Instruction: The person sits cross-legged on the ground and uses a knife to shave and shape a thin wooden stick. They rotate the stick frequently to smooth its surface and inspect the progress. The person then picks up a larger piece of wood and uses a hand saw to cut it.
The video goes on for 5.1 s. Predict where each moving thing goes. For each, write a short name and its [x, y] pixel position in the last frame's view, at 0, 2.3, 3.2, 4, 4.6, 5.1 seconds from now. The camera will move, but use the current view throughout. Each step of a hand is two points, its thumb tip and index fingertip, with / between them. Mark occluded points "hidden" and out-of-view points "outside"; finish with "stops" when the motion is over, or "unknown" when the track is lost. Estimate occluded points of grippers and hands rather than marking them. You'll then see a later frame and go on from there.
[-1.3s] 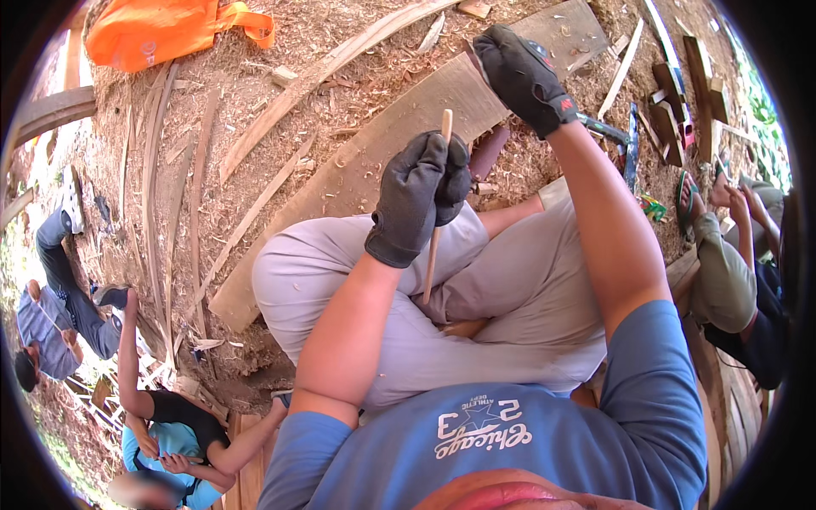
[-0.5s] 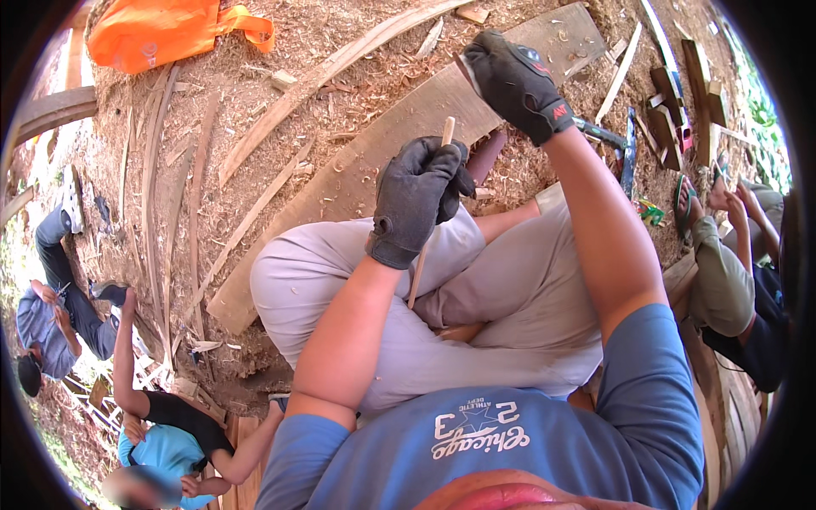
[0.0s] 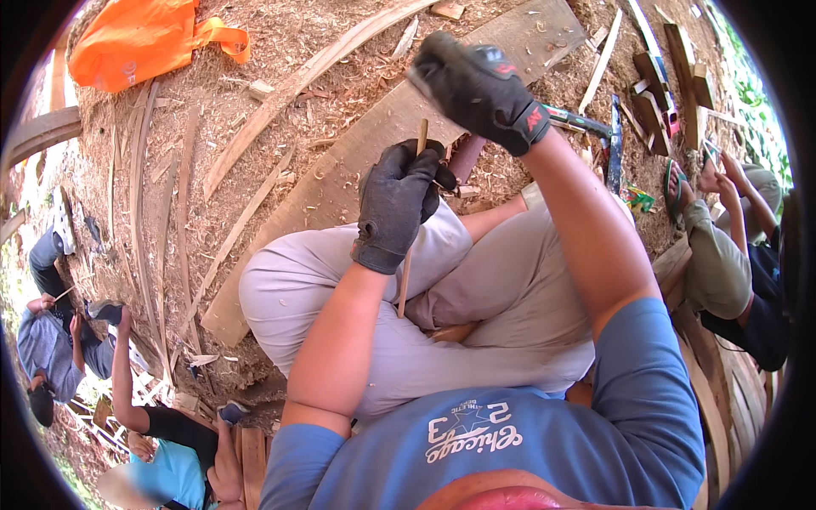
thin wooden stick: [413, 217] [383, 211] [415, 226] stops
folded piece of reddish-brown sandpaper: [426, 89] [484, 112] [449, 75] [452, 76] [489, 31] [416, 105]
left hand: [432, 150]/[438, 159] [409, 151]/[416, 130] [431, 156]/[449, 180] [420, 147]/[450, 158] [423, 151]/[453, 177] [416, 152]/[449, 173]
right hand: [412, 75]/[424, 66] [446, 94]/[447, 99] [441, 55]/[439, 54] [432, 61]/[434, 55] [469, 15]/[467, 21] [420, 64]/[421, 55]

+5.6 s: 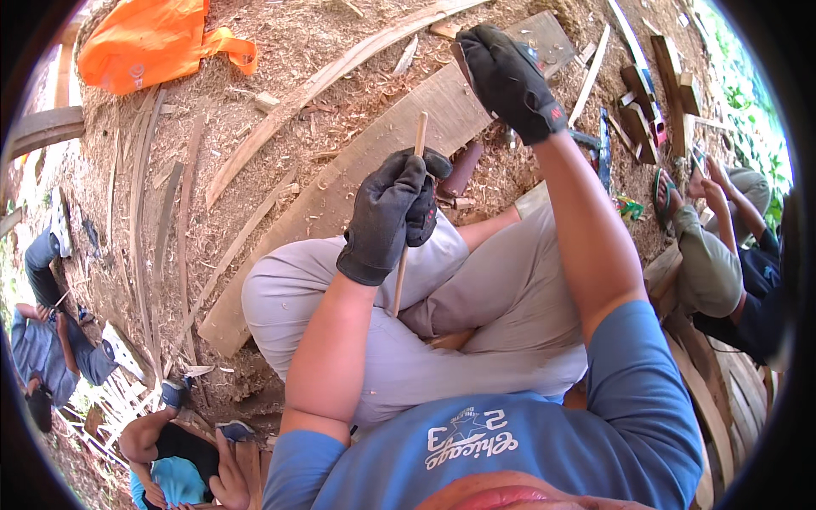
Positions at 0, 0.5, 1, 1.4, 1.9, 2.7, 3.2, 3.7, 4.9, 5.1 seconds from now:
thin wooden stick: [409, 214] [407, 226] [410, 218] [408, 223] [411, 227] [405, 226] [404, 224] [409, 228] [410, 267] [434, 345]
folded piece of reddish-brown sandpaper: [465, 68] [420, 120] [468, 77] [477, 66] [446, 100] [443, 92] [477, 75] [437, 119] hidden hidden
left hand: [419, 155]/[444, 166] [415, 152]/[447, 166] [423, 159]/[445, 171] [423, 159]/[445, 175] [426, 157]/[449, 175] [415, 155]/[444, 171] [413, 154]/[441, 173] [415, 155]/[442, 174] [423, 187]/[455, 214] [468, 283]/[496, 307]
right hand: [448, 51]/[452, 47] [423, 83]/[422, 75] [456, 57]/[459, 57] [468, 52]/[468, 54] [435, 78]/[429, 71] [439, 75]/[439, 70] [466, 52]/[460, 58] [430, 89]/[422, 84] unknown

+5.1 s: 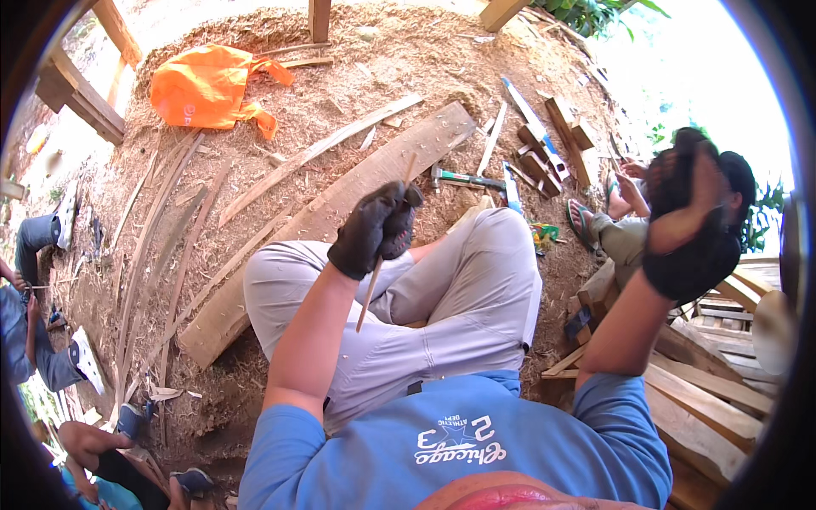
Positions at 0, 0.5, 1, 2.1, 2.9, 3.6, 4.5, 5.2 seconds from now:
thin wooden stick: [385, 241] [383, 397] [362, 403] [323, 303] [290, 304] [340, 356] [399, 349] [325, 319]
folded piece of reddish-brown sandpaper: [699, 198] [437, 285] [564, 239] [425, 359] [497, 308] [437, 295] [406, 360] [395, 387]
left hand: [396, 187]/[415, 207] [412, 347]/[424, 368] [380, 353]/[401, 365] [269, 279]/[282, 256] [209, 325]/[210, 295] [292, 326]/[311, 320] [360, 294]/[373, 299] [256, 274]/[280, 265]
right hand: [678, 162]/[668, 136] [441, 277]/[437, 270] [564, 240]/[559, 196] [418, 352]/[412, 345] [487, 295]/[482, 282] [436, 280]/[418, 284] [401, 374]/[382, 352] [402, 378]/[397, 383]

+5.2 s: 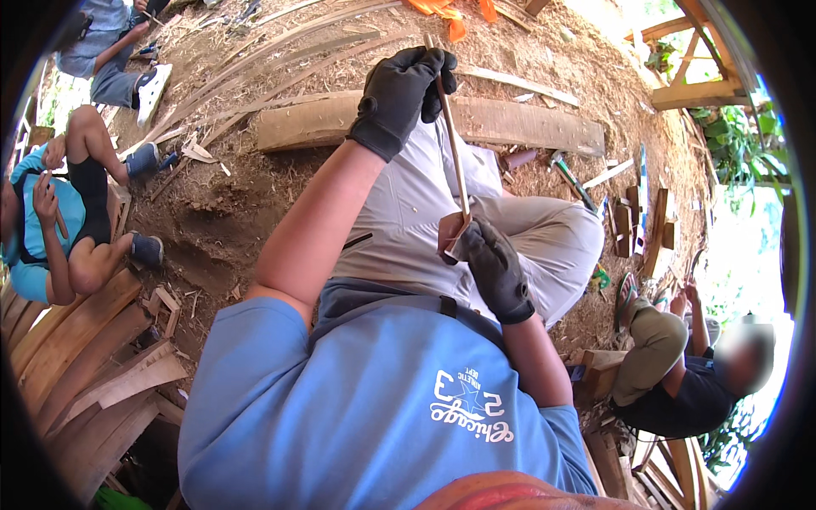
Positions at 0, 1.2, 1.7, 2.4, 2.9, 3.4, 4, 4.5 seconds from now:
thin wooden stick: [451, 130] [568, 240] [577, 242] [580, 183] [555, 183] [561, 181] [569, 204] [565, 209]
folded piece of reddish-brown sandpaper: [453, 236] [560, 235] [569, 237] [573, 179] [520, 186] [534, 180] [578, 186] [592, 190]
left hand: [442, 55]/[458, 67] [309, 97]/[323, 89] [419, 82]/[431, 82] [537, 213]/[534, 226] [510, 212]/[497, 234] [525, 208]/[517, 228] [524, 219]/[517, 237] [517, 226]/[511, 242]
right hand: [471, 225]/[452, 239] [575, 232]/[552, 232] [582, 237]/[559, 241] [587, 180]/[554, 170] [540, 191]/[531, 190] [556, 191]/[542, 182] [581, 198]/[572, 183] [587, 200]/[574, 182]

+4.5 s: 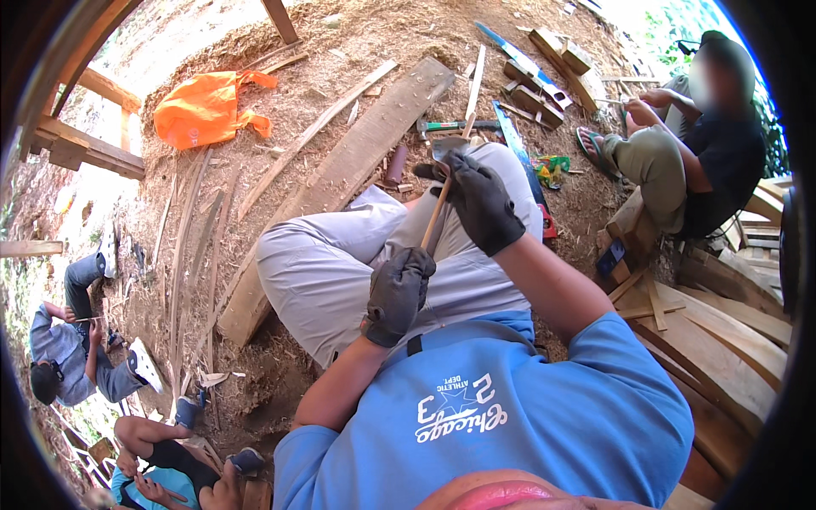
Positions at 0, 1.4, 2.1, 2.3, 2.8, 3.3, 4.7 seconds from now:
thin wooden stick: [441, 200] [422, 197] [407, 199] [415, 202] [414, 194] [403, 192] [426, 188]
folded piece of reddish-brown sandpaper: [447, 154] [408, 199] [390, 204] [413, 167] [403, 183] [381, 213] [450, 119]
left hand: [418, 258]/[425, 275] [396, 262]/[404, 271] [386, 256]/[395, 274] [393, 255]/[401, 273] [391, 251]/[401, 269] [388, 245]/[395, 266] [398, 246]/[388, 248]
right hand: [450, 170]/[430, 164] [422, 194]/[410, 191] [405, 190]/[394, 189] [419, 170]/[409, 172] [416, 176]/[403, 176] [395, 200]/[385, 201] [459, 129]/[444, 116]

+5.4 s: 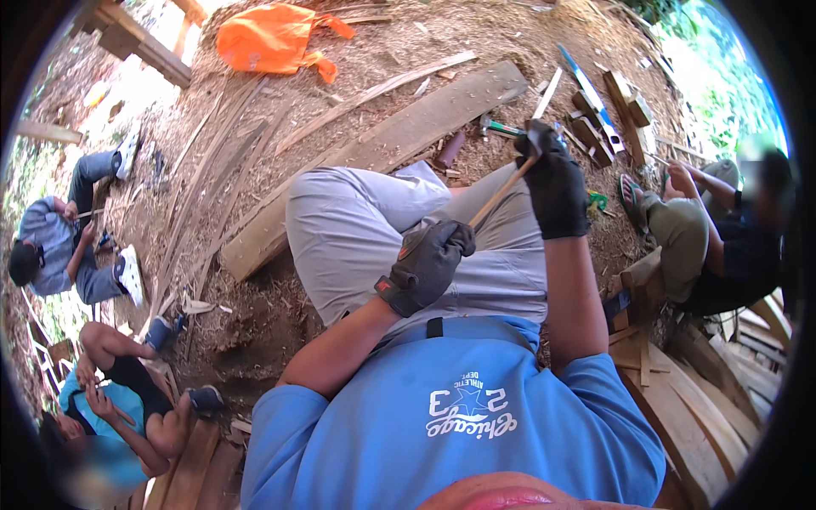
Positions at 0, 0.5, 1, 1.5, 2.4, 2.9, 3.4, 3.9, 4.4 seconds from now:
thin wooden stick: [497, 198] [306, 145] [305, 131] [304, 128] [309, 128] [301, 128] [300, 129] [308, 124] [310, 117]
folded piece of reddish-brown sandpaper: [530, 142] [482, 161] [407, 91] [377, 126] [355, 139] [373, 145] [423, 151] [424, 108] [529, 104]
left hand: [454, 239]/[464, 241] [302, 188]/[313, 195] [305, 176]/[310, 185] [304, 180]/[308, 189] [307, 178]/[310, 186] [308, 177]/[306, 180] [305, 174]/[307, 181] [305, 174]/[308, 180] [307, 166]/[309, 174]
right hand: [526, 152]/[521, 134] [483, 176]/[475, 162] [412, 90]/[403, 83] [379, 138]/[369, 135] [355, 141]/[358, 148] [388, 128]/[383, 130] [433, 142]/[433, 148] [420, 127]/[420, 133] [525, 104]/[518, 107]

